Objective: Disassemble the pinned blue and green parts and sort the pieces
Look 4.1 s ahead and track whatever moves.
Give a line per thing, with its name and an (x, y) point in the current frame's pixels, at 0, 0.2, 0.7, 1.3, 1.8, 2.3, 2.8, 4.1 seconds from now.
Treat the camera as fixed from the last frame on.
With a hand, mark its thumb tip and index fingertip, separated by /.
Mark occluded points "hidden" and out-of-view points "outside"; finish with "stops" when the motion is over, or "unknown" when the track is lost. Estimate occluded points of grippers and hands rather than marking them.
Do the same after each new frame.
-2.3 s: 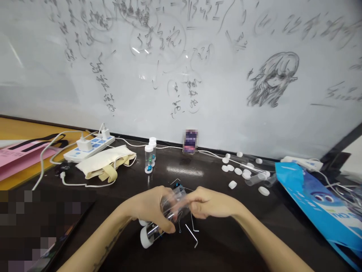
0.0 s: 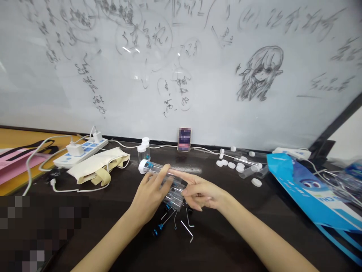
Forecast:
bunch of clear tubes with white ends: (162, 181) (164, 181) (157, 176) (151, 175) (155, 174) (156, 174) (153, 172) (150, 170)
left hand: (163, 184)/(171, 178) (164, 185)/(171, 182) (154, 180)/(161, 176) (144, 178)/(153, 177) (159, 182)/(166, 174) (158, 185)/(165, 176) (154, 184)/(162, 174) (147, 175)/(156, 175)
right hand: (184, 194)/(169, 172) (180, 195)/(168, 175) (180, 175)/(175, 180) (185, 186)/(186, 193) (180, 187)/(175, 185) (169, 205)/(159, 190) (169, 200)/(160, 193) (177, 195)/(179, 194)

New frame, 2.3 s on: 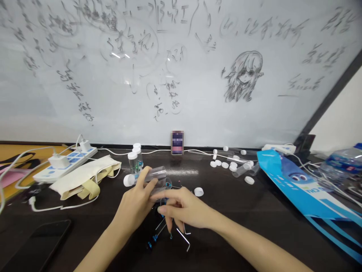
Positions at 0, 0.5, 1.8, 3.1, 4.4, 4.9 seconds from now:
bunch of clear tubes with white ends: (147, 181) (144, 179) (141, 177) (159, 217) hidden (225, 151)
left hand: (150, 193)/(157, 182) (146, 192)/(154, 181) (138, 184)/(148, 182) (170, 217)/(168, 207) (138, 171)/(123, 167) (142, 173)/(124, 165)
right hand: (160, 214)/(150, 199) (161, 209)/(151, 202) (171, 201)/(173, 200) (165, 212)/(162, 181) unknown

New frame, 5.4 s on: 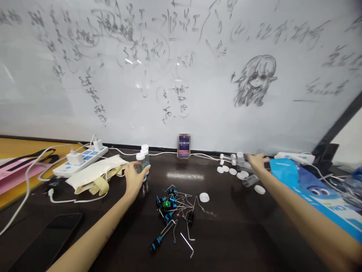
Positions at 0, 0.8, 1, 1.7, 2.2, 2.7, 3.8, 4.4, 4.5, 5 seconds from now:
bunch of clear tubes with white ends: (143, 164) (142, 165) (146, 168) (157, 224) (155, 243) (160, 214) (154, 206) (152, 193) (153, 191) (147, 188)
white round cap: (140, 156) (138, 154) (137, 158) (154, 183) (153, 208) (168, 196) hidden hidden hidden hidden
white round cap: (145, 147) hidden hidden hidden (205, 155) hidden hidden hidden hidden hidden
green and black part with bent pin: hidden hidden hidden (159, 242) (159, 239) (158, 237) (158, 223) (171, 202) (173, 198) (179, 187)
left hand: (148, 166)/(139, 164) (150, 162)/(146, 158) (152, 164)/(147, 160) (161, 218)/(170, 215) (143, 257)/(180, 240) (175, 212)/(174, 210) (169, 205)/(169, 201) (162, 198)/(166, 186) (162, 200)/(166, 189) (150, 192)/(155, 189)
right hand: (245, 152)/(246, 148) (136, 158)/(139, 154) (135, 161)/(141, 156) (180, 156)/(175, 167) (203, 148)/(194, 159) (158, 200)/(170, 196) (218, 153)/(219, 147) (167, 211)/(159, 199) (167, 205)/(163, 203) (185, 183)/(188, 192)

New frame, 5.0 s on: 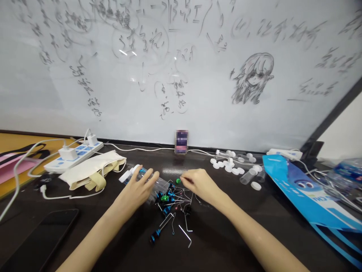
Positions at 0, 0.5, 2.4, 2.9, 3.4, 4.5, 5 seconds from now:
bunch of clear tubes with white ends: (146, 183) (146, 177) hidden (151, 180) (144, 172) (157, 188) (213, 158)
right hand: (184, 177)/(187, 186) (185, 200)/(188, 197) (180, 193)/(178, 194) (165, 221)/(154, 200) (170, 186)/(171, 196) (158, 222)/(161, 178) (214, 172)/(215, 160)

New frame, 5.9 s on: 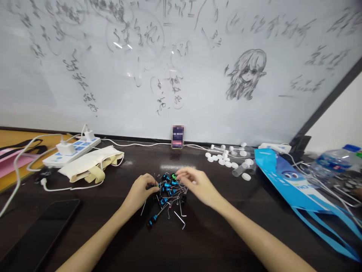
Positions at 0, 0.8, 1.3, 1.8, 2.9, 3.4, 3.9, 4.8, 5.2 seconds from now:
white round cap: (196, 181) (196, 181) (196, 181) (196, 181) (204, 176) (203, 171) (202, 166) stops
green and black part with bent pin: (161, 188) (164, 193) (157, 176) (160, 182) (263, 127) (207, 156) (204, 179) (192, 198) (185, 209)
left hand: (160, 188)/(159, 188) (169, 184)/(175, 196) (162, 179)/(162, 178) (166, 184)/(159, 184) (204, 178)/(206, 175) (177, 160)/(177, 162) (190, 210)/(193, 191) (185, 224)/(193, 213) (180, 214)/(184, 219)
right hand: (183, 177)/(179, 175) (173, 183)/(177, 192) (177, 167)/(173, 178) (172, 174)/(163, 200) (255, 125)/(256, 137) (208, 150)/(210, 165) (204, 173)/(206, 185) (189, 195)/(190, 213) (187, 202)/(188, 218)

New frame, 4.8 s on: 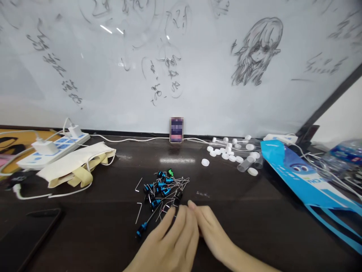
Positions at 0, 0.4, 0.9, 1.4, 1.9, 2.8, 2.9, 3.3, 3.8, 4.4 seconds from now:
green and black part with bent pin: (196, 205) (188, 222) (183, 213) (183, 215) (180, 210) (179, 208) (179, 210) (177, 214) (180, 216) (177, 220)
left hand: (189, 243)/(197, 225) (181, 227)/(186, 231) (178, 220)/(182, 220) (178, 219)/(181, 220) (176, 216)/(178, 218) (176, 213)/(176, 217) (177, 215)/(177, 218) (176, 204)/(177, 227) (182, 212)/(179, 228) (181, 210)/(178, 233)
right hand: (192, 201)/(193, 221) (190, 210)/(191, 229) (186, 218)/(186, 208) (186, 212)/(187, 215) (185, 215)/(186, 204) (184, 217)/(185, 199) (186, 211)/(183, 198) (192, 215)/(183, 217) (184, 214)/(184, 222) (186, 214)/(183, 219)

